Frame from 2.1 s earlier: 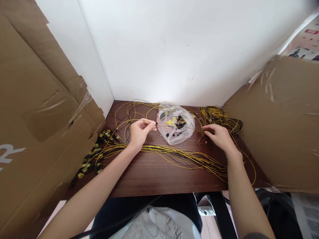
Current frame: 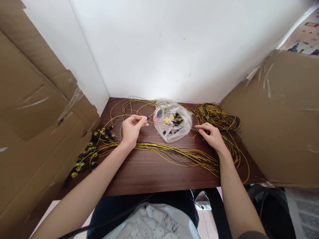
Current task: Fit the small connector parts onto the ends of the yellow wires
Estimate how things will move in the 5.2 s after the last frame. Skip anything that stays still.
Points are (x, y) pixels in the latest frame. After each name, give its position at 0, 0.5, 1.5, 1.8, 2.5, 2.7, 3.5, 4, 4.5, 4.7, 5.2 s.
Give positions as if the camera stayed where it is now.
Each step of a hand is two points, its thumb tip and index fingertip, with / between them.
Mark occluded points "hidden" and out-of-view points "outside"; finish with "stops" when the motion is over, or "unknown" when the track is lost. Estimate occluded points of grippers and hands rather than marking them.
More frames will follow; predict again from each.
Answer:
right hand: (199, 130)/(194, 127) (199, 129)/(196, 128) (200, 128)/(199, 125) (201, 127)/(201, 123) (202, 127)/(202, 125) stops

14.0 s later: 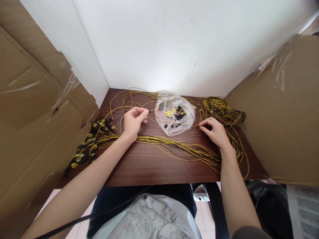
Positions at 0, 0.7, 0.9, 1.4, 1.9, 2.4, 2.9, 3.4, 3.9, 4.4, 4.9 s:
right hand: (201, 126)/(199, 126) (200, 126)/(198, 126) (201, 124)/(198, 125) (203, 123)/(199, 122) (206, 121)/(202, 120) (202, 125)/(199, 125) (203, 123)/(202, 123) (204, 122)/(203, 122) (202, 125)/(200, 125) (202, 124)/(200, 124) (203, 122)/(201, 122)

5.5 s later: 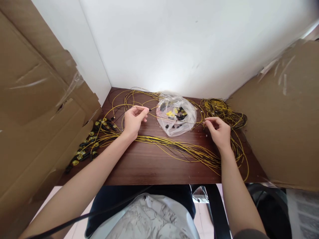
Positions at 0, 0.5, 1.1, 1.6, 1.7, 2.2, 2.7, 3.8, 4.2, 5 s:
right hand: (207, 122)/(205, 120) (203, 122)/(203, 122) (196, 127)/(200, 123) (198, 127)/(200, 124) (198, 127)/(199, 124) (197, 128)/(200, 122) (197, 126)/(197, 123) (198, 128)/(193, 122) (198, 129)/(196, 116) (200, 123)/(196, 120)

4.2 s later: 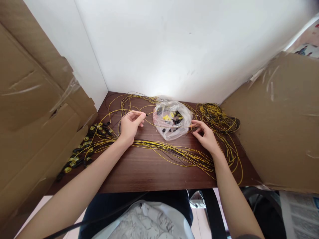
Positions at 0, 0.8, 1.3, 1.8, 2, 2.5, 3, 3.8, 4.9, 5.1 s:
right hand: (194, 133)/(192, 121) (196, 127)/(192, 124) (195, 129)/(191, 124) (192, 132)/(190, 123) (193, 132)/(191, 122) (194, 129)/(196, 119) (196, 126)/(194, 126) (197, 127)/(196, 123) (196, 127)/(197, 128) (196, 127)/(197, 127)

